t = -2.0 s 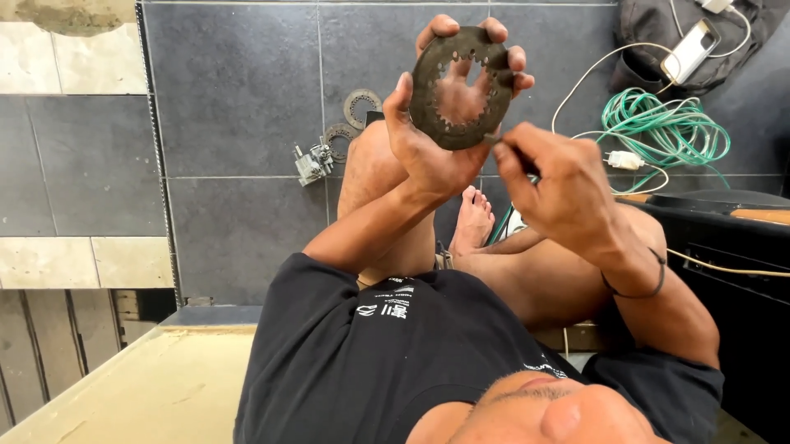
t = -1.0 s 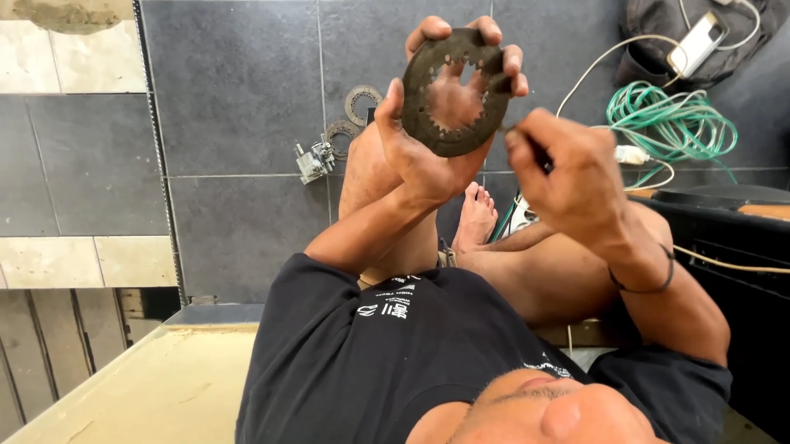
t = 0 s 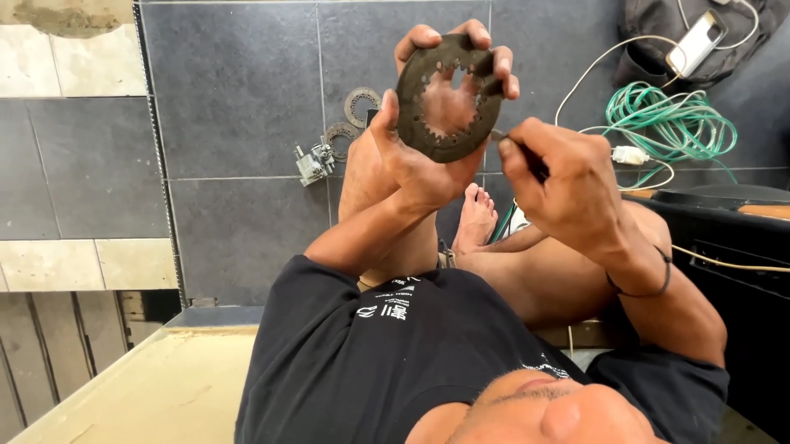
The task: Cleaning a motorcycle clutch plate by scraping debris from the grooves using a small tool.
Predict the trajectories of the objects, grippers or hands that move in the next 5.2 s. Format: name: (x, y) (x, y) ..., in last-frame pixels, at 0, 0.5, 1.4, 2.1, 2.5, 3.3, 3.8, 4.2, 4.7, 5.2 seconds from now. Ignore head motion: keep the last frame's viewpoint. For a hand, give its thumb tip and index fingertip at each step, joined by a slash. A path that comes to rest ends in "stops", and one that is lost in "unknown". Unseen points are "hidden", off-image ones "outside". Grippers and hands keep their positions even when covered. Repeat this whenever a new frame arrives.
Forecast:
dark toothed clutch plate: (451, 99) (452, 102) (452, 97) (456, 99) (457, 99) (484, 78) (487, 92) (433, 88) (381, 88) (385, 93)
small metal scraper blade: (497, 134) (485, 146) (491, 130) (470, 156) (480, 150) (532, 65) (533, 26) (499, 34) (437, 120) (431, 134)
left hand: (399, 100)/(433, 43) (404, 98)/(437, 42) (404, 98)/(434, 41) (409, 98)/(439, 41) (409, 99)/(437, 41) (429, 77)/outside (432, 92)/(476, 20) (368, 89)/(408, 18) (308, 94)/(361, 8) (324, 92)/(358, 27)
right hand: (508, 149)/(516, 157) (500, 151)/(508, 160) (495, 155)/(497, 159) (489, 162)/(489, 163) (494, 157)/(498, 161) (536, 75)/(541, 92) (535, 35)/(539, 51) (507, 37)/(515, 59) (451, 126)/(462, 135) (448, 132)/(455, 140)

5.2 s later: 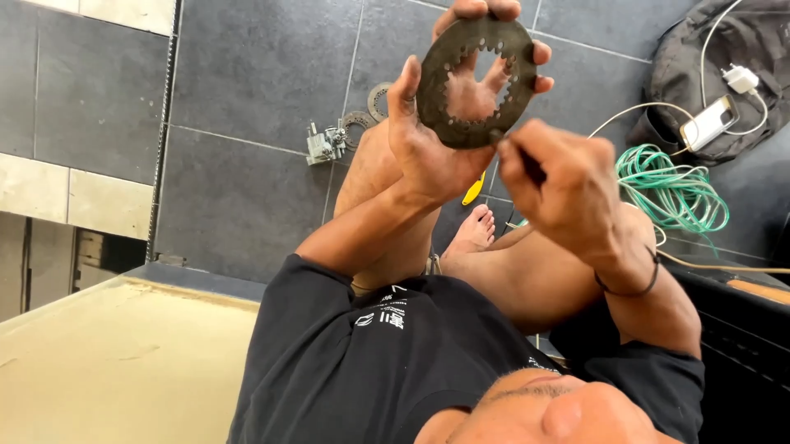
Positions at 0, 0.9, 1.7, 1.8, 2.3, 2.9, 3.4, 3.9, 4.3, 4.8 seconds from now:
dark toothed clutch plate: (476, 81) (540, 52) (523, 64) (524, 66) (525, 65) (530, 53) (515, 72) stops
small metal scraper blade: (497, 136) (533, 117) (542, 112) (526, 126) (559, 103) (550, 105) (550, 116) (538, 125) (542, 121) (547, 119)
left hand: (415, 65)/(473, 8) (484, 11)/outside (467, 60)/outside (467, 59)/outside (465, 56)/outside (477, 49)/outside (456, 61)/outside (457, 64)/(517, 1) stops
right hand: (516, 137)/(521, 147) (550, 127)/(548, 131) (544, 129)/(546, 139) (541, 132)/(542, 139) (564, 115)/(570, 130) (553, 118)/(569, 121) (545, 137)/(558, 150) (538, 147)/(548, 156) stops

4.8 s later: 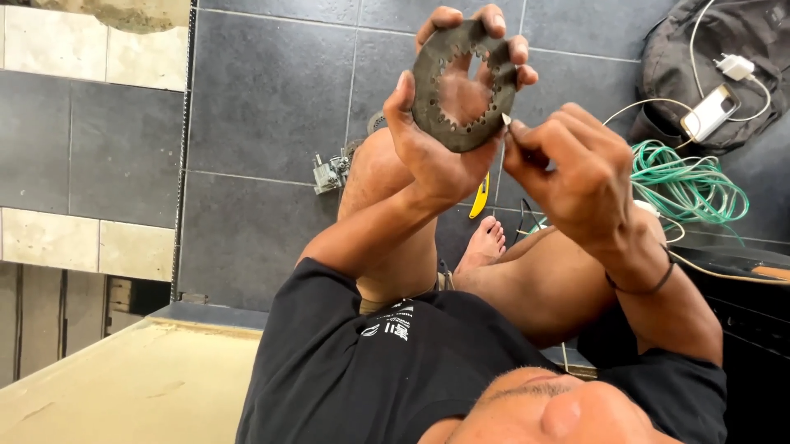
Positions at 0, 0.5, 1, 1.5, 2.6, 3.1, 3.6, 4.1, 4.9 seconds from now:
dark toothed clutch plate: (464, 86) (461, 90) (461, 89) (460, 92) (466, 97) (445, 99) (319, 158) (212, 231) (178, 269)
small metal scraper blade: (507, 120) (500, 127) (487, 143) (482, 151) (502, 129) (477, 143) (395, 172) (305, 184) (265, 257)
left hand: (412, 81)/(452, 22) (408, 84)/(450, 23) (405, 76)/(453, 22) (405, 84)/(451, 26) (414, 77)/(470, 27) (398, 73)/(446, 26) (264, 153)/(285, 96) (152, 240)/(151, 184) (112, 280)/(102, 233)
right hand: (498, 148)/(516, 157) (500, 148)/(515, 152) (494, 154)/(507, 156) (491, 159)/(505, 161) (507, 139)/(522, 145) (490, 147)/(500, 154) (410, 173)/(420, 179) (328, 199)/(330, 202) (285, 251)/(291, 255)

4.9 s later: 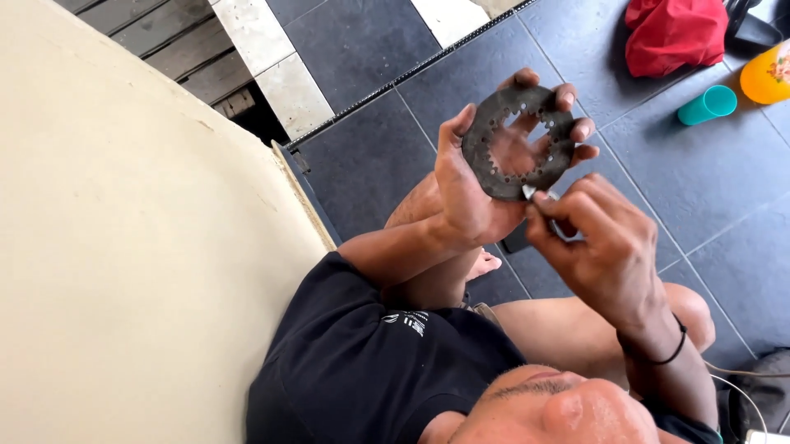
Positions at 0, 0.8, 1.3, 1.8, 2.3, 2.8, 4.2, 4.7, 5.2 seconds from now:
dark toothed clutch plate: (520, 143) (523, 145) (614, 173) (723, 243) (736, 241) (726, 243) (761, 239) (749, 244) (750, 243)
small metal scraper blade: (530, 192) (564, 176) (629, 222) (683, 302) (728, 302) (726, 299) (752, 323) (742, 302) (732, 296)
left hand: (475, 109)/(532, 81) (480, 119)/(537, 87) (575, 135)/(647, 120) (694, 192)/(784, 200) (709, 196)/outside (715, 187)/outside (728, 182)/outside (727, 191)/outside (729, 195)/outside
right hand: (544, 203)/(553, 208) (561, 205)/(571, 206) (635, 235)/(644, 237) (686, 315)/(704, 322) (701, 319)/(716, 327) (715, 313)/(727, 323) (742, 330)/(758, 339) (737, 320)/(755, 330) (718, 315)/(731, 327)

